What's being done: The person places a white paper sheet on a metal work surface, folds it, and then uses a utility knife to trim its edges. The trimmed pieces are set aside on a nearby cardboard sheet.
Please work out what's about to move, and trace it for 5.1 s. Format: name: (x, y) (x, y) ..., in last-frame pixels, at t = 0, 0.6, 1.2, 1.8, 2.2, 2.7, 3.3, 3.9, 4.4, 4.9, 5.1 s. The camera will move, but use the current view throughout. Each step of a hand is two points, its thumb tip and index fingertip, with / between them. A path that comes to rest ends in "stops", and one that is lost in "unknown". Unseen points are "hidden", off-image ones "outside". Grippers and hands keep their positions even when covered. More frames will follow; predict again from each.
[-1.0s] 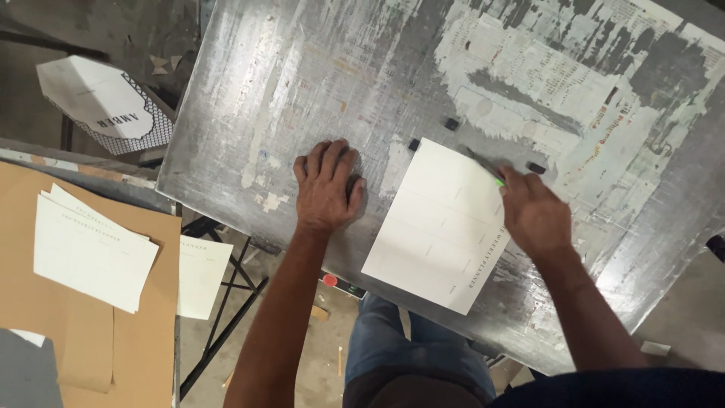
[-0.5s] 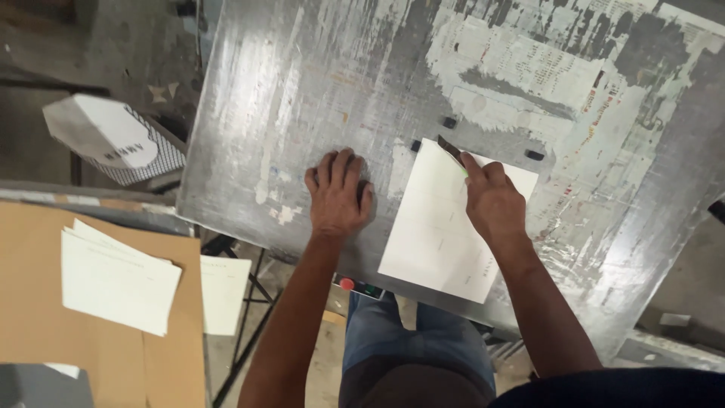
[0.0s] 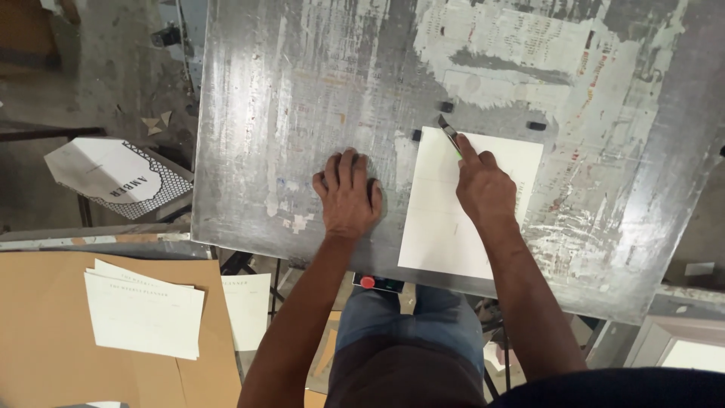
green utility knife: (454, 139) (460, 140) (458, 143) (452, 143) (452, 144) (458, 148) (451, 148) (451, 146) (486, 151) stops
right hand: (462, 165)/(463, 136) (466, 163)/(468, 135) (462, 167)/(466, 137) (457, 165)/(460, 136) (457, 166)/(460, 137) (459, 166)/(464, 136) (454, 166)/(459, 138) (457, 163)/(461, 139) (489, 168)/(489, 151) (487, 169)/(490, 155) (491, 162)/(490, 152)

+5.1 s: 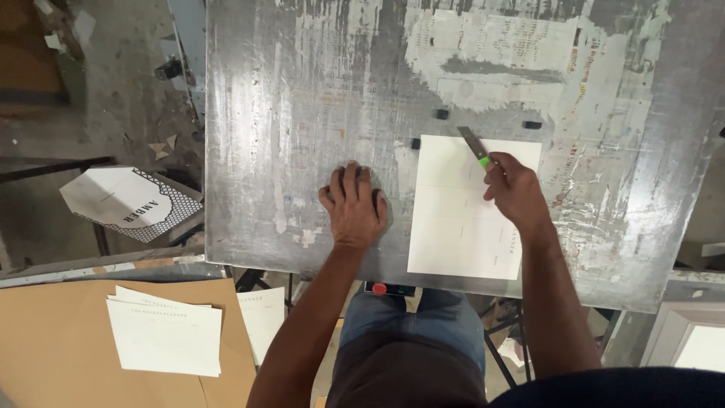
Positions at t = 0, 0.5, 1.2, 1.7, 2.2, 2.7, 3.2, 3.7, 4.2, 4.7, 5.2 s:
green utility knife: (480, 155) (397, 134) (501, 101) (482, 133) (474, 132) (468, 144) (475, 132) stops
right hand: (489, 167)/(488, 158) (411, 140)/(408, 131) (507, 114)/(510, 99) (492, 140)/(491, 127) (485, 140)/(484, 126) (480, 145)/(476, 134) (485, 139)/(483, 126) stops

